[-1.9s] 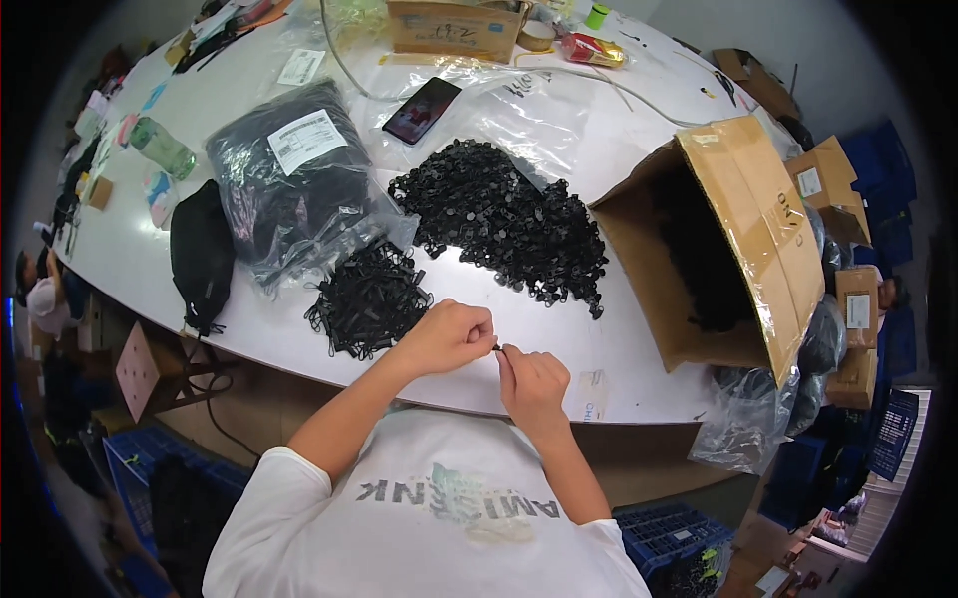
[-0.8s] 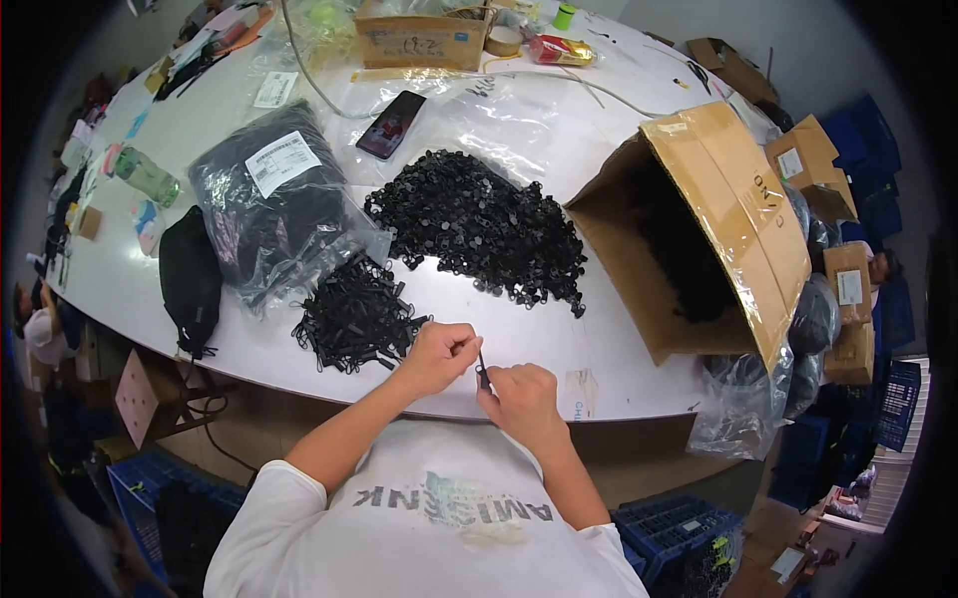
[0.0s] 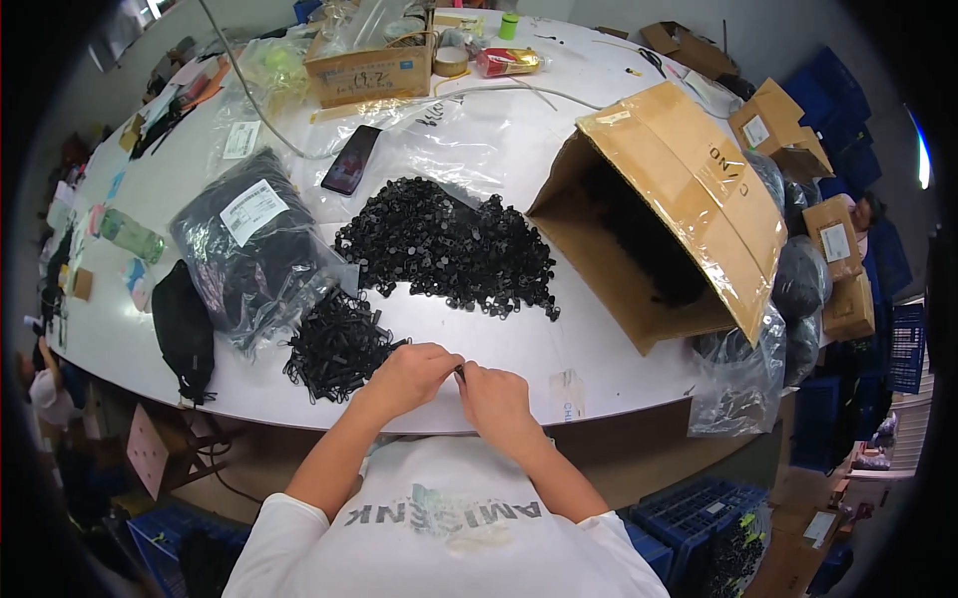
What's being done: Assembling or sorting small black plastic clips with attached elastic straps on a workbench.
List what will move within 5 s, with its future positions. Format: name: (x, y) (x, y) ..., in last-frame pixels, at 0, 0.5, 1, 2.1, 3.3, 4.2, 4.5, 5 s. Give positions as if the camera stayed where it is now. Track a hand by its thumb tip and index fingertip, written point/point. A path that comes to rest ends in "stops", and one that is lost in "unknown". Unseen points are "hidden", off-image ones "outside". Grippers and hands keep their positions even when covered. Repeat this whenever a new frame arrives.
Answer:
bunch of black cord loops: hidden hidden hidden hidden (405, 331) (405, 356) (424, 363) (443, 354)
left hand: (446, 372)/(461, 361) (457, 362)/(457, 358) (466, 370)/(463, 367) (383, 406)/(396, 400) (336, 344)/(348, 361) (377, 341)/(371, 349) (385, 313)/(374, 307) (372, 306)/(374, 291)
right hand: (464, 378)/(471, 377) (468, 377)/(478, 381) (467, 394)/(471, 399) (663, 280)/(656, 267) (406, 302)/(407, 321) (401, 325)/(413, 345) (408, 328)/(416, 345) (427, 343)/(431, 357)

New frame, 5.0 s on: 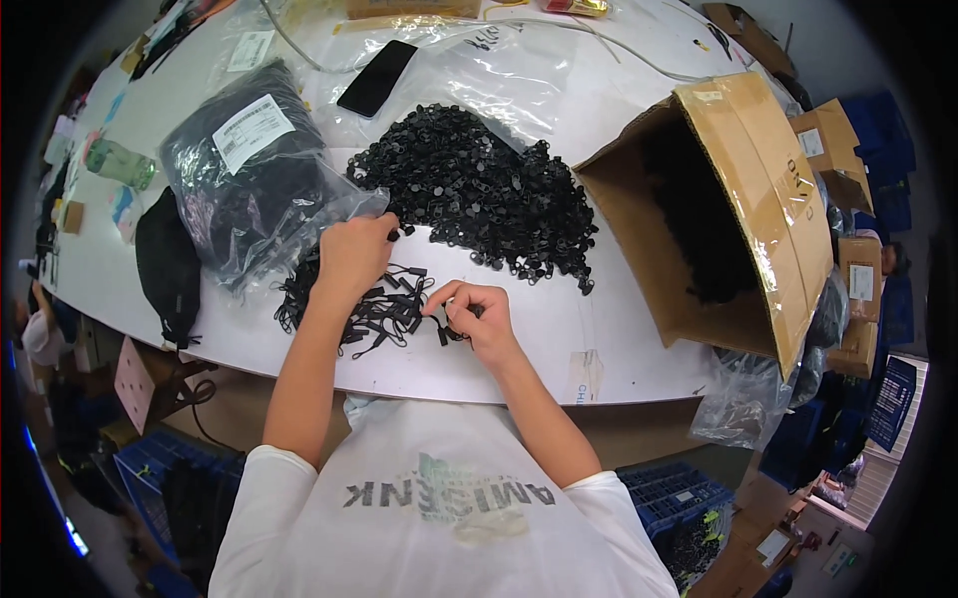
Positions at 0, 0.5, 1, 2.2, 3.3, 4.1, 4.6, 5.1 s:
bunch of black cord loops: (463, 318) (478, 323) (478, 331) (442, 380) (458, 362) (452, 353) (458, 354) (479, 369)
small black plastic clip: (394, 235) (410, 244) (426, 290) hidden (441, 335) (445, 346) (445, 343) (453, 346)
left hand: (385, 246)/(388, 229) (400, 250)/(395, 240) (413, 299)/(415, 291) (418, 392)/(424, 392) (430, 324)/(433, 326) (432, 349)/(443, 338) (435, 346)/(433, 338) (443, 334)/(439, 333)
right hand: (446, 304)/(448, 318) (457, 309)/(449, 301) (458, 325)/(452, 321) (429, 403)/(442, 402) (444, 359)/(453, 356) (450, 358)/(460, 355) (450, 358)/(464, 358) (453, 365)/(457, 372)

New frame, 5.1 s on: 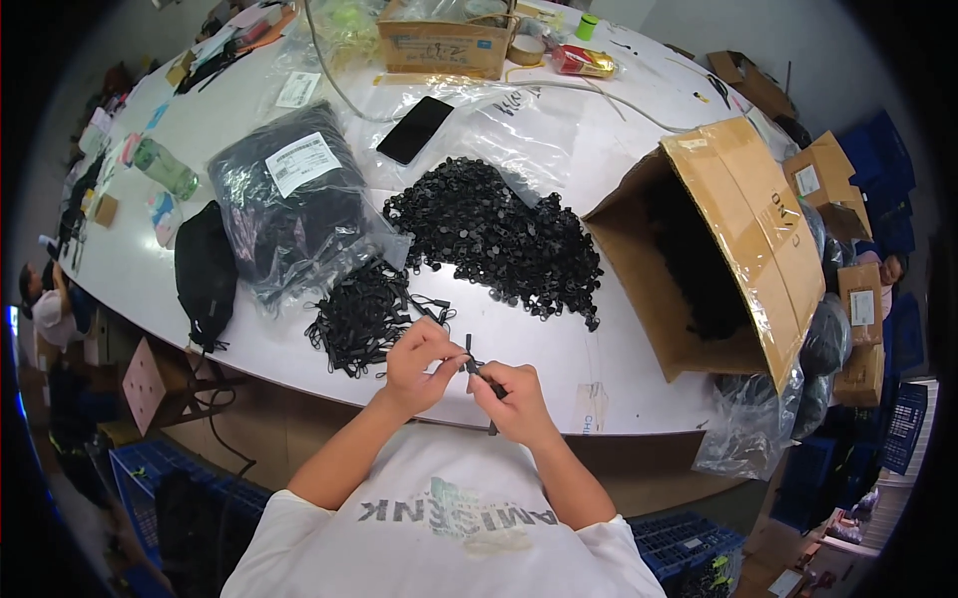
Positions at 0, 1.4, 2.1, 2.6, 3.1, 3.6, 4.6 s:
bunch of black cord loops: (494, 389) (495, 380) (555, 364) (519, 375) (522, 371) (537, 345) (532, 359)
left hand: (463, 356)/(460, 353) (454, 314)/(427, 314) (429, 132)/(404, 109) (431, 130)/(420, 108) (493, 227)/(475, 203) (505, 347)/(498, 360) (463, 303)/(461, 317)
right hand: (470, 383)/(473, 391) (468, 380)/(474, 380) (544, 341)/(541, 339) (504, 361)/(507, 355) (509, 355)/(507, 354) (523, 323)/(513, 324) (515, 340)/(503, 347)

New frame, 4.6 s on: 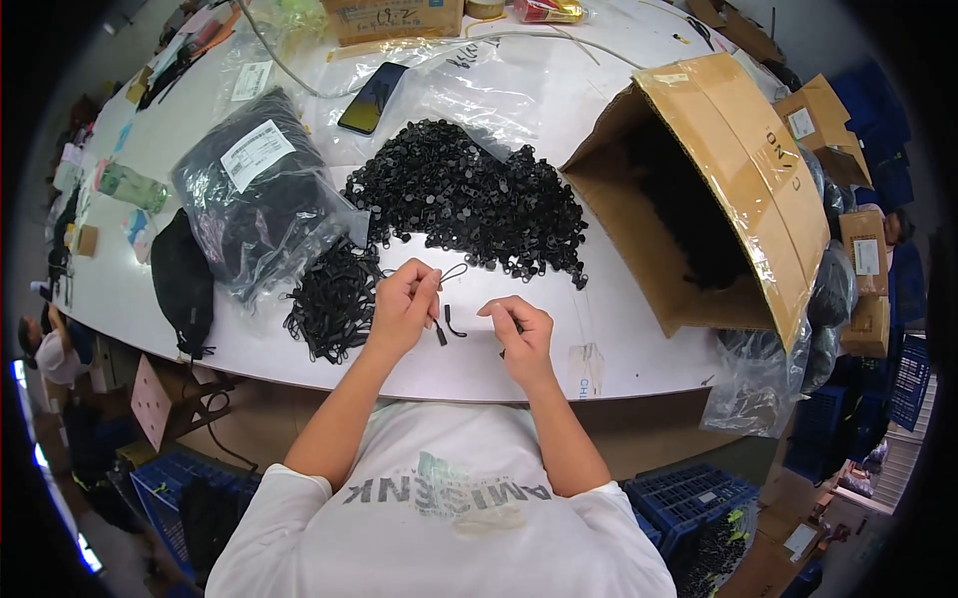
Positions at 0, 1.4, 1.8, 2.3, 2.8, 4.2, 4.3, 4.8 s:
bunch of black cord loops: (515, 326) (521, 311) (511, 306) (517, 341) hidden (483, 375) (480, 376) hidden
black cord loop: (449, 275) (457, 254) (447, 252) (444, 301) (450, 405) (437, 352) (440, 365) (442, 369)
small black plastic clip: hidden hidden (462, 271) (463, 349) (466, 439) (470, 360) stops
left hand: (436, 273)/(436, 289) (464, 259)/(465, 255) (464, 260)/(450, 260) (474, 332)/(464, 321) (472, 440)/(476, 430) (463, 353)/(475, 345) (456, 357)/(472, 345) (450, 367)/(473, 351)
right hand: (494, 307)/(483, 316) (501, 299)/(496, 292) (493, 290)/(495, 279) (485, 334)/(479, 330) (482, 432)/(481, 431) (468, 370)/(473, 366) (465, 368)/(470, 361) (469, 370)/(476, 367)

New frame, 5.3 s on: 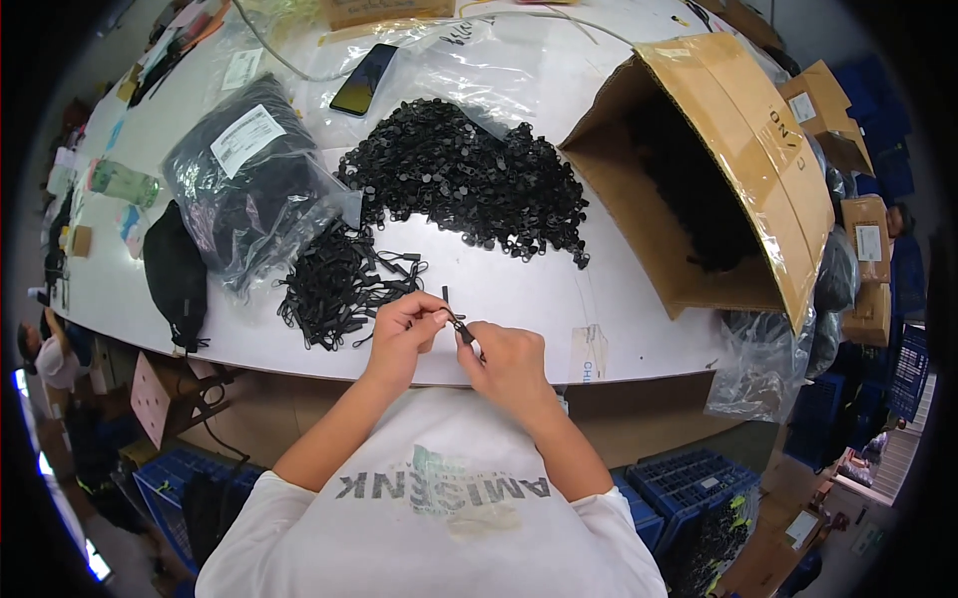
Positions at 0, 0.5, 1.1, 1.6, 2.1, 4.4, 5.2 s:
bunch of black cord loops: hidden hidden (501, 362) (493, 359) hidden (473, 296) (470, 308)
black cord loop: (452, 317) (447, 348) (449, 355) (453, 366) (426, 332) hidden hidden
small black plastic clip: (465, 333) (470, 337) (476, 342) (471, 350) (467, 359) hidden hidden
left hand: (444, 317)/(447, 315) (481, 344)/(476, 344) (477, 328)/(467, 328) (479, 344)/(475, 345) (427, 324)/(411, 322) unknown
right hand: (463, 342)/(471, 340) (471, 352)/(485, 352) (472, 356)/(480, 369) (477, 349)/(480, 352) (454, 360)/(460, 358) (463, 288)/(460, 289) (455, 298)/(454, 300)

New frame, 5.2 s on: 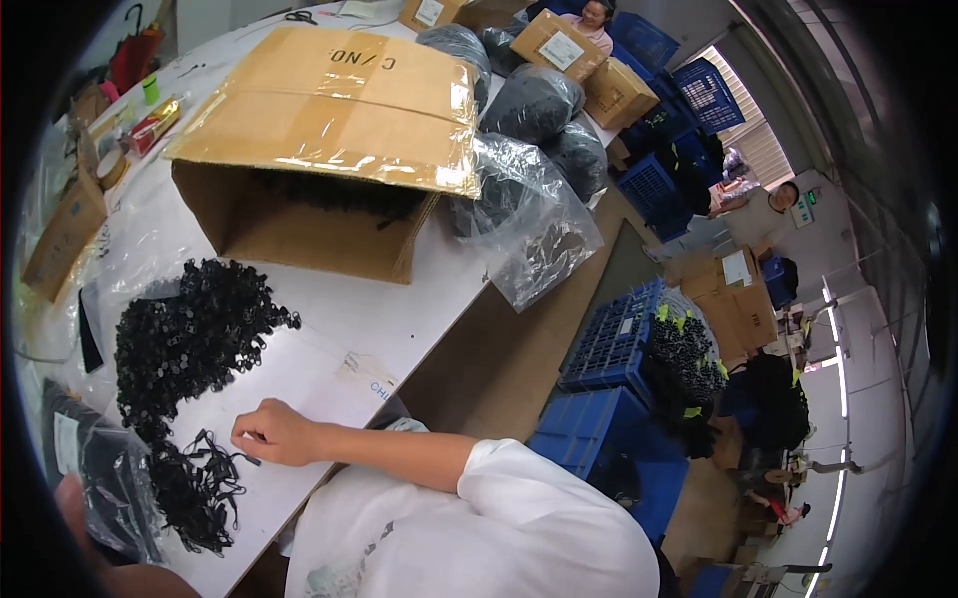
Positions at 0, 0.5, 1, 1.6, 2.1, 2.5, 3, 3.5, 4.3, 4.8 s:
bunch of black cord loops: (253, 438) hidden hidden (261, 454) (290, 406) (304, 434) (279, 416) (266, 410) (282, 402) (290, 408)
right hand: (236, 442)/(240, 442) (213, 475)/(215, 445) (231, 448)/(240, 460) (237, 468)/(233, 463) (274, 359)/(283, 381) (278, 408)/(276, 425) (258, 428)/(258, 429) (250, 420)/(237, 418) (278, 419)/(270, 420) (277, 427)/(283, 423)

